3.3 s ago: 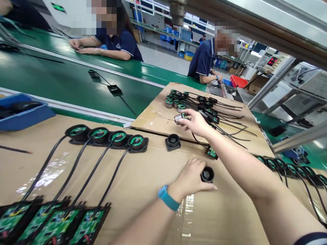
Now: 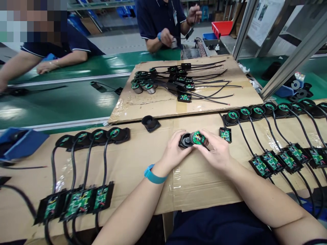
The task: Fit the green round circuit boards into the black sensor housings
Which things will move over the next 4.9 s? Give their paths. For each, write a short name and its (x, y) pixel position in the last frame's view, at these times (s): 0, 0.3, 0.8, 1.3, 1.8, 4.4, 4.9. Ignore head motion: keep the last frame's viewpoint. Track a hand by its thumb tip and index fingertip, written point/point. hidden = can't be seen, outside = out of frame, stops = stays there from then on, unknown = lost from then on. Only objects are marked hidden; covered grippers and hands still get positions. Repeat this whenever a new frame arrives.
black sensor housing: (185, 141) (188, 144) (188, 145) (191, 145) (188, 146) hidden (187, 153)
green round circuit board with cable and driver box: (198, 138) (193, 143) (191, 142) (192, 144) (189, 143) hidden (187, 150)
left hand: (192, 145)/(189, 134) (193, 148)/(193, 137) (193, 148)/(194, 135) (197, 151)/(194, 136) (183, 139)/(185, 130) unknown
right hand: (196, 144)/(197, 130) (191, 149)/(191, 135) (190, 149)/(189, 142) stops

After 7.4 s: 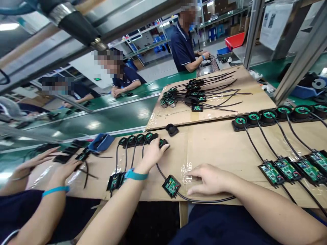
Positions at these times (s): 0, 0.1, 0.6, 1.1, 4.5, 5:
black sensor housing: (163, 144) (165, 142) (161, 136) (154, 136) stops
green round circuit board with cable and driver box: (162, 142) (163, 140) (157, 135) (151, 133) hidden hidden
left hand: (167, 143)/(162, 137) (167, 142)/(165, 135) (161, 138)/(161, 131) (170, 164)/(167, 158) unknown
right hand: (188, 198)/(186, 181) (190, 185)/(191, 175) (198, 170)/(198, 165) (198, 167)/(196, 162) unknown

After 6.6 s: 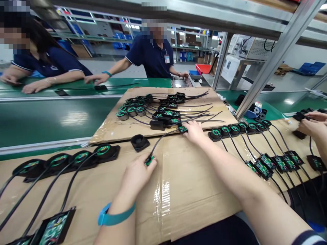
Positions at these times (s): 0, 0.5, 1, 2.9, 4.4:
black sensor housing: (139, 142) (139, 142) (139, 142) hidden (174, 162)
green round circuit board with cable and driver box: (149, 160) (151, 160) (168, 159) (169, 159) (176, 159)
left hand: (154, 159)/(153, 155) (155, 161)/(154, 153) (169, 166)/(168, 155) unknown
right hand: (183, 135)/(183, 127) (204, 186)/(202, 170) (168, 165)/(164, 157) (166, 164)/(169, 160) (179, 165)/(172, 155)

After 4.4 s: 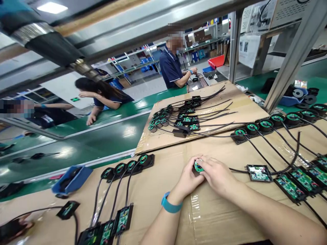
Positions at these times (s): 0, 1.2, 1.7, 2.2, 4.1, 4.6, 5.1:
black sensor housing: (197, 168) (200, 167) (197, 165) (197, 165) (199, 167) (196, 157) (208, 150)
green round circuit board with cable and driver box: (199, 165) (201, 164) (200, 161) (199, 162) (199, 164) (198, 156) (210, 148)
left hand: (205, 173)/(203, 158) (212, 170)/(207, 158) (203, 169)/(200, 157) (203, 168)/(200, 156) (204, 170)/(197, 158) (199, 159)/(189, 150) (213, 149)/(205, 140)
right hand: (203, 171)/(195, 162) (202, 170)/(197, 159) (200, 168)/(196, 158) (197, 170)/(196, 158) (210, 178)/(208, 158) (246, 175)/(243, 159) (230, 230)/(234, 208)

